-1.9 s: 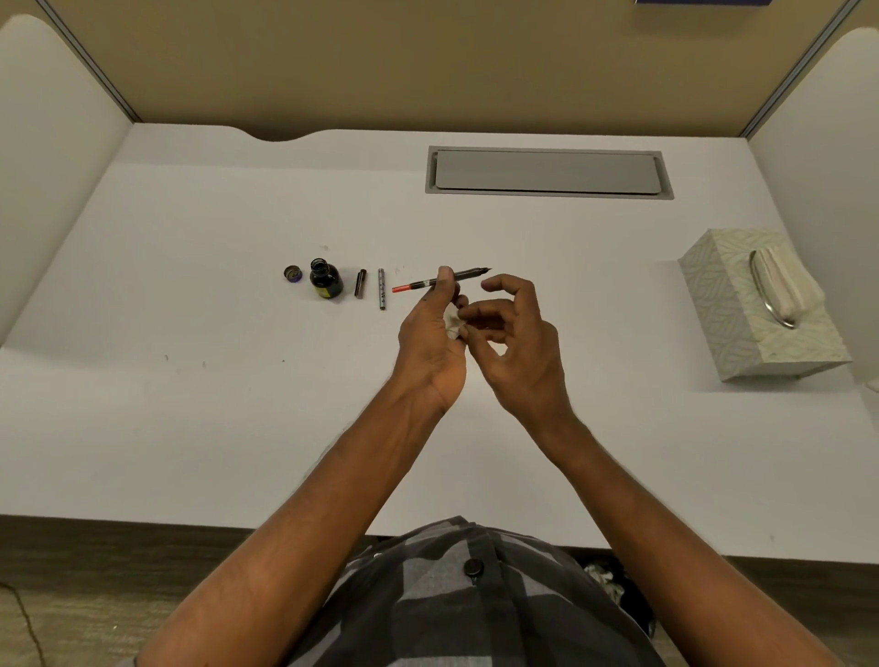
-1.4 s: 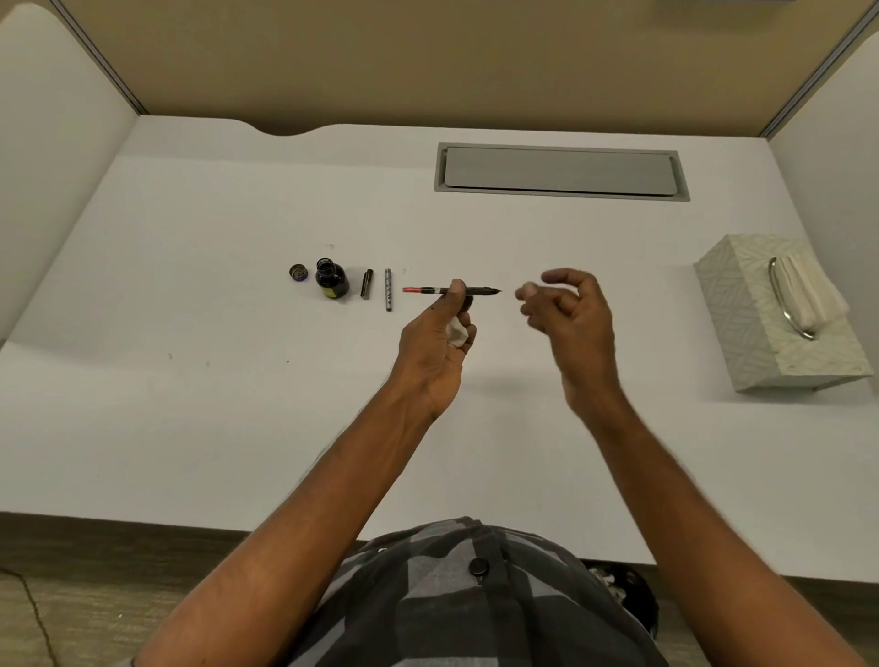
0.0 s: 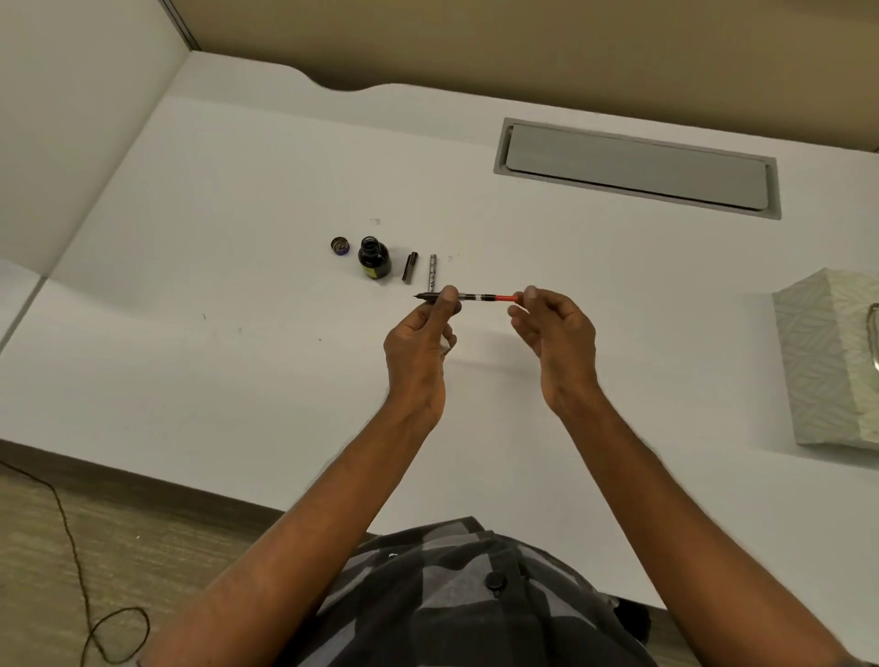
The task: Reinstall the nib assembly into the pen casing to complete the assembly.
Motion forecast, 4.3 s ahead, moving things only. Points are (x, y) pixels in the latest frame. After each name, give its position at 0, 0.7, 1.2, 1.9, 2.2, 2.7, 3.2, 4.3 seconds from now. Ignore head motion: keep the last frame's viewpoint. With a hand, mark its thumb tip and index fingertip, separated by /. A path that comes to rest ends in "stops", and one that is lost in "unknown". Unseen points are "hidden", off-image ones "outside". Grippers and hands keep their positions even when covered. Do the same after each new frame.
white tissue: (445, 340) (392, 321) (404, 321) (415, 370) (421, 383) (433, 400) (441, 408) (441, 408)
black nib assembly with red-ended converter: (467, 297) (410, 278) (429, 276) (445, 321) (452, 336) (449, 346) (457, 355) (457, 354)
silver patterned pen casing: (433, 272) (442, 276) (523, 278) (539, 331) (527, 346) (502, 362) (517, 370) (516, 370)
left hand: (454, 293)/(461, 305) (401, 278)/(405, 285) (417, 277)/(421, 285) (434, 324)/(437, 339) (443, 337)/(449, 343) (459, 353)/(462, 351) (468, 361)/(472, 362) (467, 362)/(471, 358)
right hand: (527, 294)/(524, 296) (454, 292)/(451, 282) (539, 284)/(531, 275) (556, 336)/(544, 328) (545, 352)/(534, 343) (536, 380)/(531, 362) (563, 374)/(560, 368) (557, 382)/(557, 371)

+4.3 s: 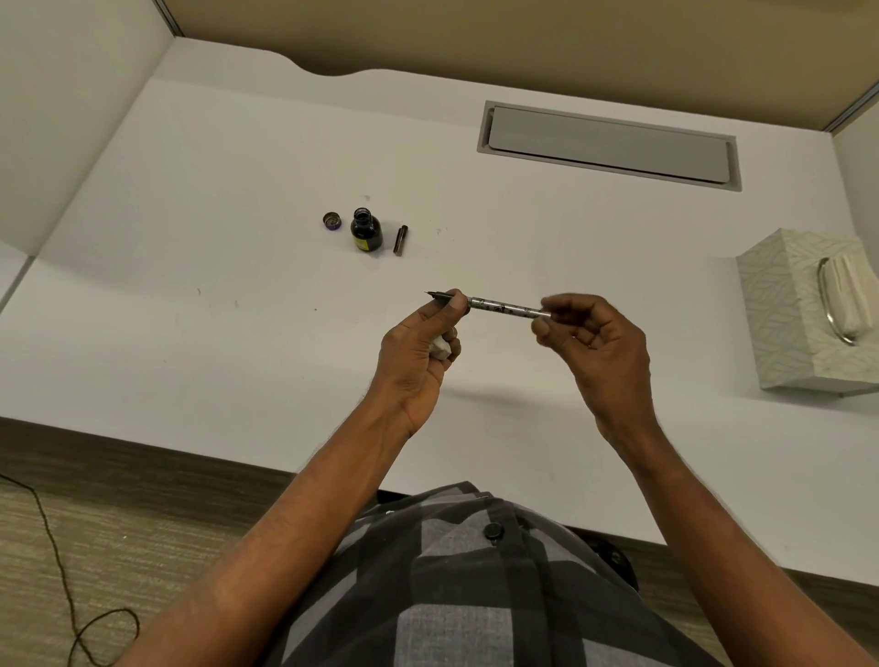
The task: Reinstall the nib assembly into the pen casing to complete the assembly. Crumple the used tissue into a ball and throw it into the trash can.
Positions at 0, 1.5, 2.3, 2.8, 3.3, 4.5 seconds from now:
white tissue: (439, 349) (450, 342) (457, 347) hidden hidden (470, 344)
black nib assembly with red-ended converter: (453, 298) (457, 299) (465, 302) (442, 236) stops
silver patterned pen casing: (508, 309) (502, 316) (481, 331) (440, 274) (432, 264) (431, 265)
left hand: (463, 305)/(466, 302) (463, 298)/(472, 299) (471, 304)/(473, 307) (437, 261)/(433, 252) (428, 253)/(429, 249) (460, 342)/(471, 335)
right hand: (545, 318)/(545, 311) (529, 330)/(521, 325) (487, 346)/(485, 310) (442, 276)/(436, 260) (434, 261)/(438, 252) (472, 349)/(476, 332)

